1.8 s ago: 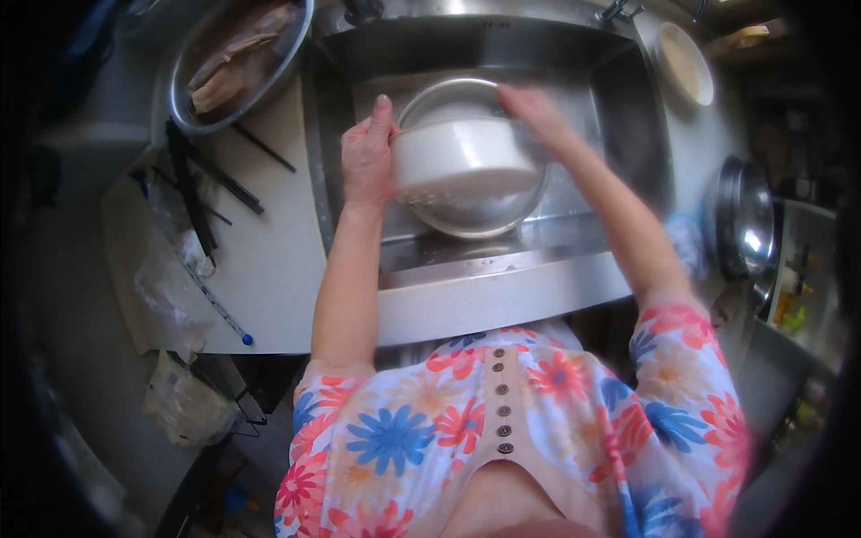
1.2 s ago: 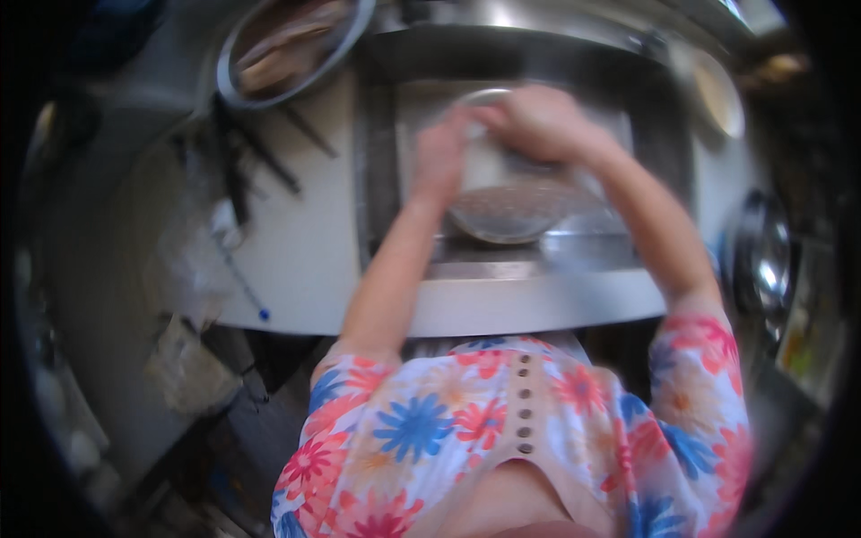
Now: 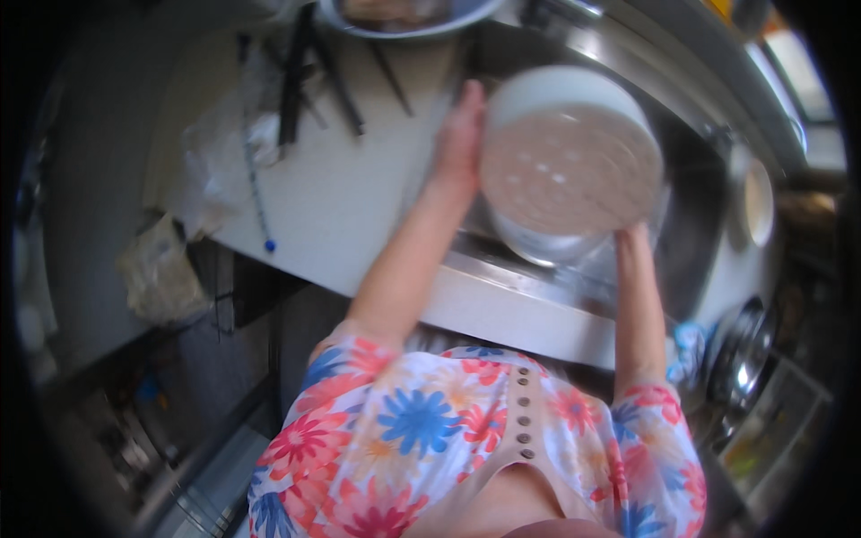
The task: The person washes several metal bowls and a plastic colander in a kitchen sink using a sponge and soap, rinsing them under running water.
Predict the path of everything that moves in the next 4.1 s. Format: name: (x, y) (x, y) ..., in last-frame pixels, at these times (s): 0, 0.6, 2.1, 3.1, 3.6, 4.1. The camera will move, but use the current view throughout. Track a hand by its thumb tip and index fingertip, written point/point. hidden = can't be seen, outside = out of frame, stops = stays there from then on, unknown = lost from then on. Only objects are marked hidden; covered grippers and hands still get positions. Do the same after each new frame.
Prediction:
white perforated plastic colander: (570, 155) (522, 126) (526, 125) (741, 226) (764, 364) (761, 359)
steel wool scrubber: hidden hidden (599, 173) (656, 282) stops
wide-rimmed steel bowl: hidden hidden hidden (744, 429) (732, 405) (731, 418)
left hand: (468, 86)/(503, 98) (438, 96)/(466, 91) (452, 93)/(487, 95) (721, 234)/(716, 233) (738, 385)/(742, 377) (732, 377)/(743, 375)
right hand: (624, 171)/(607, 155) (539, 216)/(540, 199) (572, 168)/(582, 162) (690, 386)/(683, 383) (711, 424)/(704, 428) (702, 435)/(700, 438)

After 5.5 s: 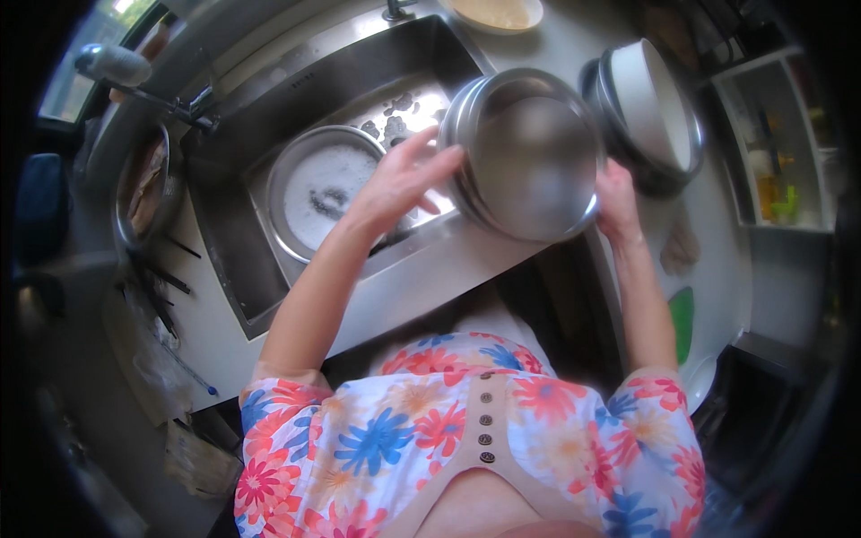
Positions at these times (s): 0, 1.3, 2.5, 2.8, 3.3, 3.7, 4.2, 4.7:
steel wool scrubber: (328, 202) hidden hidden hidden hidden hidden hidden (269, 211)
wide-rimmed steel bowl: (530, 155) (392, 85) (320, 190) (312, 188) (304, 195) (304, 192) (295, 196) (273, 211)
deep shiny steel bowl: (504, 156) (570, 82) stops
left hand: (455, 153)/(446, 138) (366, 114)/(379, 108) (299, 197)/(279, 173) (298, 187)/(271, 170) (298, 203)/(274, 184) (305, 204)/(277, 185) (301, 210)/(278, 200) (323, 227)/(317, 236)
right hand: (586, 176)/(584, 170) (489, 80)/(487, 72) (340, 227)/(328, 204) (340, 235)/(324, 214) (349, 231)/(322, 209) (358, 224)/(340, 203) (326, 244)/(315, 226) (347, 199)/(334, 200)

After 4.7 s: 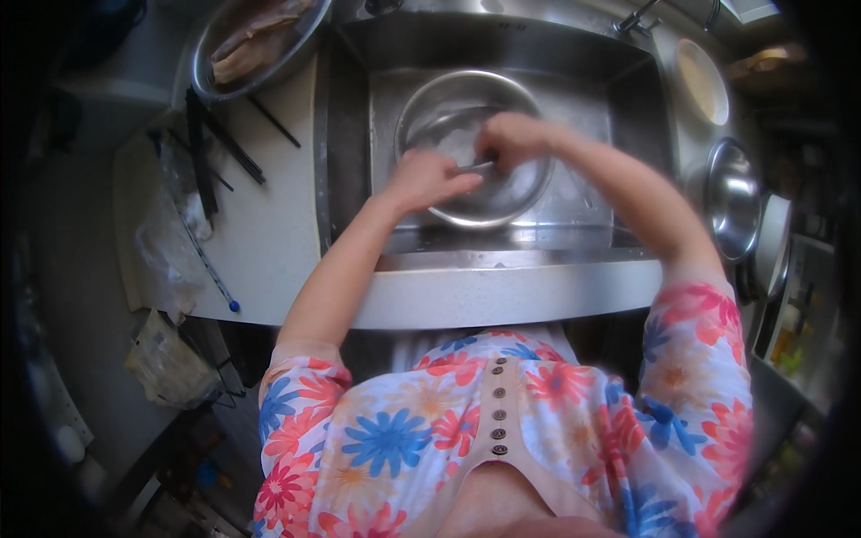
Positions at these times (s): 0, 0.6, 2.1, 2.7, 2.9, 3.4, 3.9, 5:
steel wool scrubber: (490, 153) hidden hidden (476, 179) (470, 172) (434, 132) hidden (515, 189)
wide-rimmed steel bowl: (457, 145) (433, 123) (424, 118) (438, 120) (436, 124) (421, 124) (421, 119) (243, 252)
left hand: (469, 183)/(451, 187) (383, 111)/(402, 119) (353, 110)/(375, 111) (371, 110)/(393, 113) (363, 116)/(384, 116) (354, 124)/(374, 125) (340, 124)/(364, 122) (236, 309)/(228, 305)
right hand: (506, 170)/(487, 161) (481, 160)/(482, 155) (502, 142)/(492, 131) (490, 196)/(477, 194) (490, 162)/(484, 153) (461, 126)/(455, 105) (497, 156)/(490, 148) (723, 247)/(715, 257)

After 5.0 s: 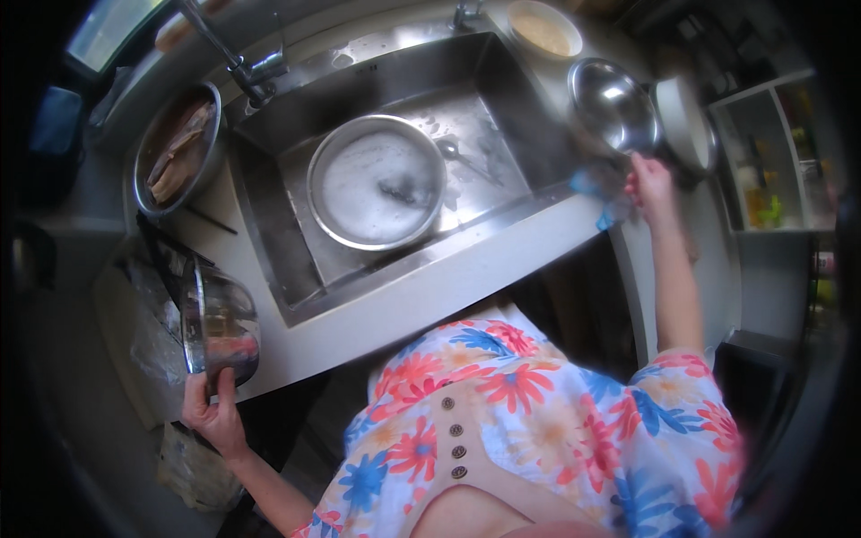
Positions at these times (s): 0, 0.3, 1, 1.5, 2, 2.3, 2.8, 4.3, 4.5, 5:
steel wool scrubber: (401, 188) (401, 188) (401, 188) (401, 188) (387, 194) (381, 197) (374, 200) (384, 163) hidden hidden
deep shiny steel bowl: (613, 106) (611, 106) (610, 107) (625, 96) (346, 165) (332, 170) (370, 176) (348, 186) (338, 184) (352, 183)
left hand: (224, 371)/(217, 369) (262, 362)/(256, 369) (262, 352)/(249, 341) (328, 301)/(321, 286) (336, 202)/(334, 195) (322, 205)/(288, 177) (342, 193)/(316, 175) (321, 167)/(334, 177) (296, 167)/(316, 174) (313, 166)/(336, 177)
right hand: (630, 154)/(631, 167) (641, 145)/(648, 157) (646, 136)/(650, 142) (671, 105)/(676, 109) (406, 157)/(411, 154) (402, 221)/(390, 212) (391, 209)/(366, 191) (390, 169)/(387, 159) (399, 216)/(390, 209) (349, 195)/(339, 165)

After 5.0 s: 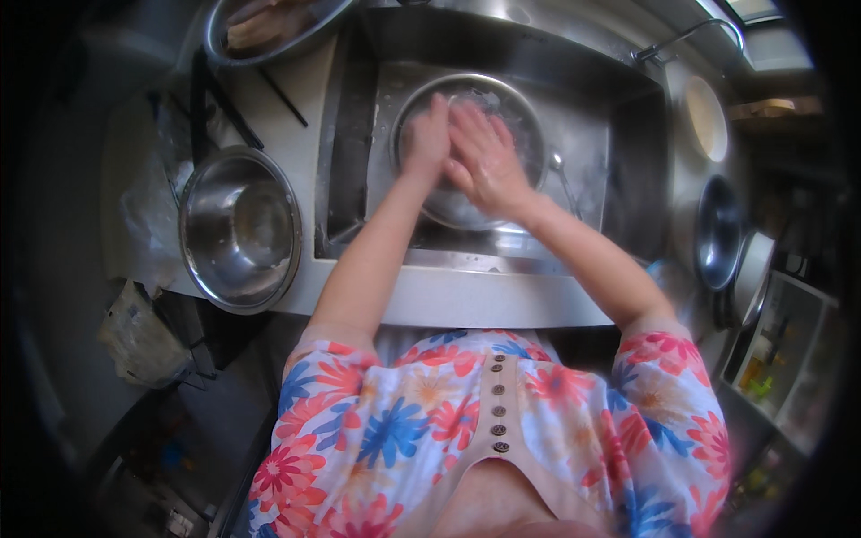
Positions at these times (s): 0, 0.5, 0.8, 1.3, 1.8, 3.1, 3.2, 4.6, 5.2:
steel wool scrubber: hidden hidden hidden hidden hidden (496, 121) (516, 102) (541, 142) (564, 158)
deep shiny steel bowl: (464, 141) (461, 136) (446, 136) (437, 137) (440, 125) (435, 95) (446, 93) (458, 104) (487, 122)
left hand: (430, 96)/(442, 119) (444, 99)/(445, 120) (426, 103)/(433, 124) (393, 107)/(414, 129) (363, 101)/(393, 107) (368, 103)/(396, 94) (380, 100)/(411, 88) (379, 102)/(414, 89) (410, 89)/(444, 85)
right hand: (456, 152)/(462, 114) (476, 92)/(481, 95) (447, 118)/(452, 96) (479, 100)/(470, 108) (491, 156)/(489, 153) (493, 131)/(500, 124) (505, 114)/(513, 107) (527, 105)/(520, 106) (546, 109)/(538, 114)

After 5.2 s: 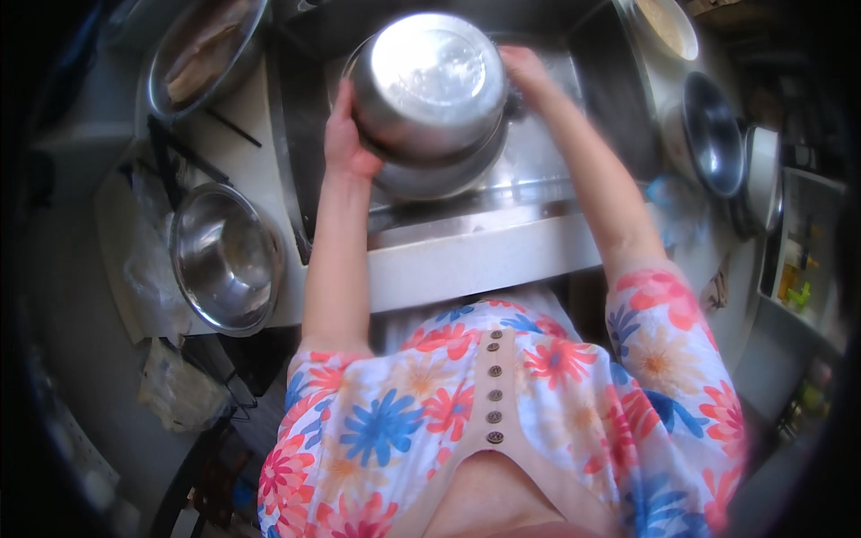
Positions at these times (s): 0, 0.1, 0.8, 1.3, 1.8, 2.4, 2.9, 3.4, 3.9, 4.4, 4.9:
steel wool scrubber: (511, 97) (505, 98) (482, 101) (497, 98) (515, 87) (507, 104) (405, 73) (415, 68) (424, 64) (431, 61) (468, 138)
deep shiny steel bowl: (428, 89) (423, 75) (402, 74) (415, 85) (432, 101) (426, 94) (458, 148) (382, 103) (344, 113) (368, 109) (371, 87)
left hand: (342, 83)/(375, 69) (332, 68)/(364, 56) (331, 97)/(356, 82) (333, 91)/(364, 80) (347, 86)/(378, 78) (343, 104)/(369, 95) (398, 88)/(420, 99) (286, 111)/(318, 97) (266, 132)/(291, 116) (315, 107)/(347, 116) (303, 99)/(339, 93)
right hand: (486, 58)/(481, 65) (491, 63)/(485, 67) (478, 62)/(470, 66) (483, 61)/(473, 69) (489, 56)/(483, 65) (492, 69)/(495, 84) (429, 78)/(419, 75) (461, 83)/(453, 87) (428, 146)/(412, 128) (440, 73)/(439, 66) (439, 105)/(433, 101)

